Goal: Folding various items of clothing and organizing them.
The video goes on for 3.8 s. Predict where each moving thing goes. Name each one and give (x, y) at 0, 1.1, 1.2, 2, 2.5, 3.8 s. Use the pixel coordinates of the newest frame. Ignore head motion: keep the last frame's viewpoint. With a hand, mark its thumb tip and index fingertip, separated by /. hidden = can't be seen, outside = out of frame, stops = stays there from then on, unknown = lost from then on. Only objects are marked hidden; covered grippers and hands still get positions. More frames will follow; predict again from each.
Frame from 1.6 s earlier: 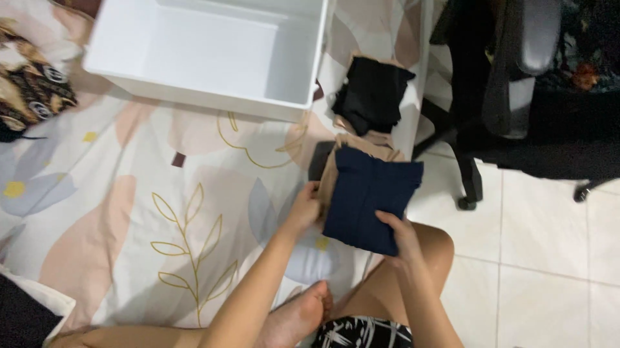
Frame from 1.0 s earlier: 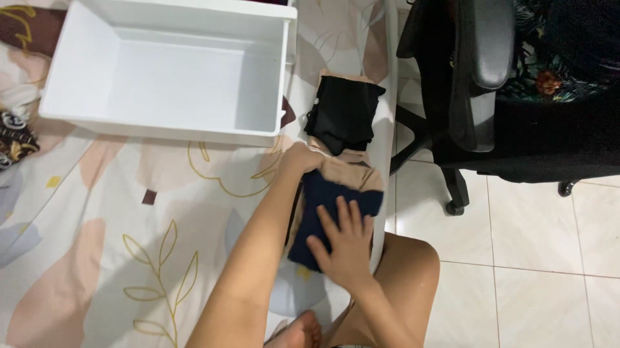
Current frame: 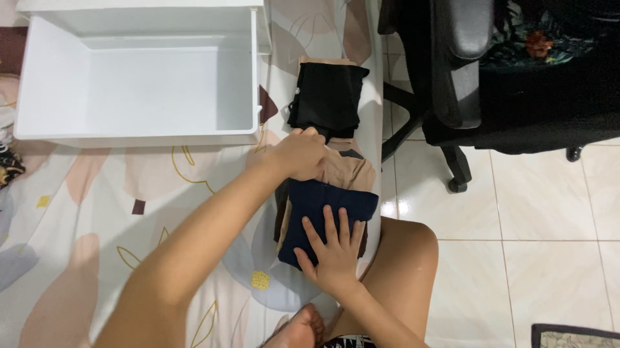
left hand: (316, 170)/(315, 169) (366, 166)/(360, 154) (366, 168)/(362, 157) (343, 212)/(344, 196) (346, 262)/(340, 229) (345, 257)/(338, 219)
right hand: (298, 250)/(305, 220) (295, 254)/(302, 225) (295, 254)/(302, 226) (354, 186)/(361, 179) (343, 169)/(346, 164) (315, 168)/(320, 167)

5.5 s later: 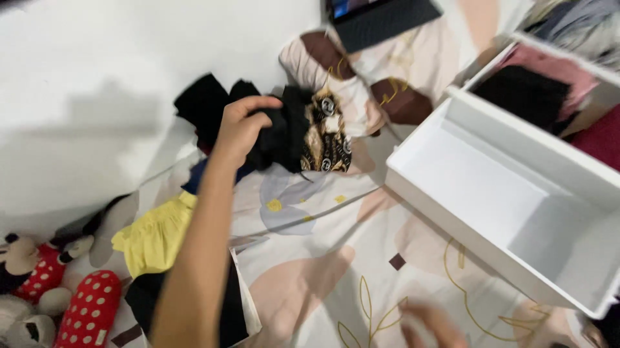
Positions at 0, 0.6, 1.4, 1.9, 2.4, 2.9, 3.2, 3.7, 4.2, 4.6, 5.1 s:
black elastic-waist shorts: (266, 130) outside outside outside (460, 314) (386, 337) (381, 342) outside (354, 341) (353, 309) (352, 306)
left hand: (269, 124)/(277, 108) outside (426, 305)/(424, 292) outside outside/(409, 346) outside (403, 290)/(408, 292) (392, 307)/(393, 288) (394, 312)/(399, 295) (319, 277)/(348, 285) (341, 296)/(318, 286)
right hand: (410, 313)/(407, 294) outside outside outside outside (420, 335)/(430, 322) (420, 308)/(433, 300) outside outside (364, 280)/(371, 275) (372, 265)/(388, 269)

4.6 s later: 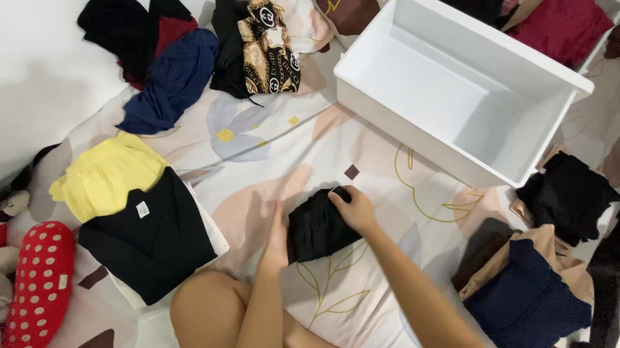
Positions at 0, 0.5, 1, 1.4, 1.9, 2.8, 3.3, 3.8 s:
stack of folded black and beige garments: (567, 197) (567, 197) (567, 197) (534, 197) outside (566, 195) hidden hidden
black elastic-waist shorts: (320, 226) (322, 222) (305, 218) (307, 199) (577, 177) hidden hidden hidden
navy blue drawstring shorts: (171, 82) (171, 82) hidden hidden hidden hidden (170, 104) (183, 108)
left hand: (285, 203)/(313, 208) (307, 215)/(285, 213) (268, 236)/(270, 190) (289, 209)/(296, 183) (517, 190)/(514, 167) (423, 204)/(423, 202) (194, 163)/(185, 147) (191, 149)/(194, 145)
right hand: (327, 199)/(332, 195) (333, 186)/(348, 189) (557, 206)/(562, 212) (525, 201)/(525, 212) outside (559, 218)/(577, 213) unknown

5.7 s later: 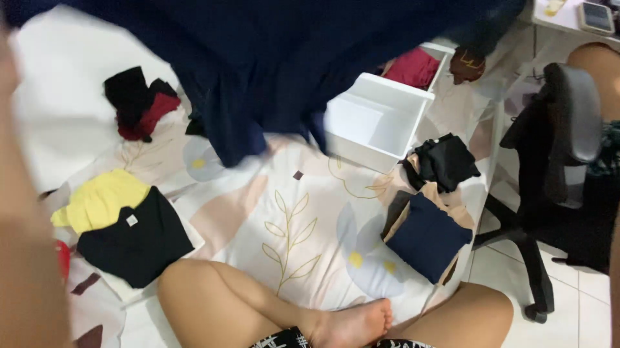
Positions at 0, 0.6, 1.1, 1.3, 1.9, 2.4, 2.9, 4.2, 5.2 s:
navy blue drawstring shorts: (266, 58) (283, 212) (281, 231) (278, 238) (282, 232) (279, 249) (278, 235) (275, 236) (272, 221)
left hand: (47, 85)/(39, 75) (187, 312)/(199, 295) outside outside (237, 215)/(227, 214) (224, 209)/(217, 217) (202, 189)/(200, 192) (236, 182)/(237, 178) (269, 264)/(273, 263)
right hand: (521, 62)/(501, 46) (413, 257)/(403, 249) (436, 283)/(430, 278) (407, 290)/(404, 283) (330, 218)/(336, 217) (312, 208)/(325, 193) (327, 186)/(330, 187) (315, 191)/(316, 187) (351, 261)/(356, 265)

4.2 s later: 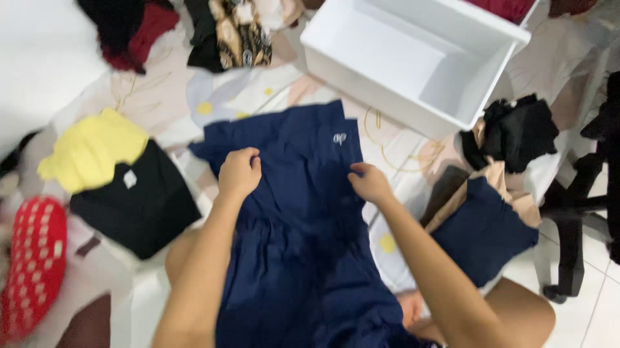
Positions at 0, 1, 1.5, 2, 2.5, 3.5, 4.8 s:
navy blue drawstring shorts: (300, 227) (302, 218) (308, 234) (355, 157) (441, 114) (421, 101) (420, 184)
left hand: (261, 162)/(262, 156) (299, 288)/(302, 283) (314, 243)/(306, 218) (266, 143)/(256, 113) (260, 70)/(247, 28) (439, 43)/outside (356, 68)/(364, 14)
right hand: (351, 178)/(353, 172) (389, 274)/(394, 278) (360, 236)/(363, 222) (492, 82)/(499, 55) outside outside (587, 71)/(550, 24)

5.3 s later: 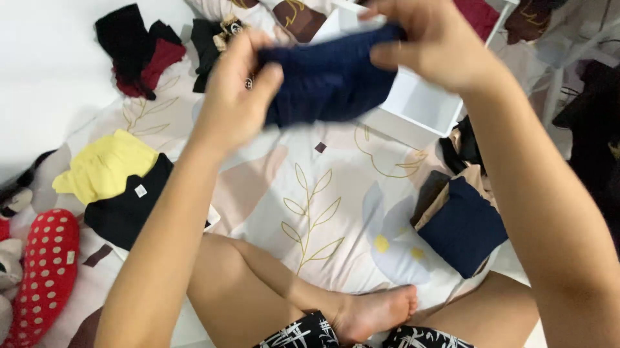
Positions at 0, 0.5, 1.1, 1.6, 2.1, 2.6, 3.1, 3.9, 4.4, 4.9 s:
navy blue drawstring shorts: (327, 79) (304, 189) (310, 213) (309, 217) (313, 216) (313, 195) (308, 199) (285, 187) (285, 189) (304, 204)
left hand: (280, 80)/(278, 60) (311, 256)/(315, 248) (323, 293)/(329, 281) (328, 296)/(331, 279) (333, 293)/(333, 280) (295, 198)/(287, 190) (280, 201)/(263, 195) (260, 198)/(240, 191) (264, 188)/(229, 169) (339, 266)/(342, 250)
right hand: (376, 69)/(365, 36) (360, 247)/(349, 238) (349, 257)/(344, 247) (337, 188)/(336, 178) (378, 290)/(364, 262) (332, 182)/(333, 175) (338, 178)/(352, 167) (304, 166)/(313, 145) (283, 169)/(286, 155) (389, 242)/(377, 234)

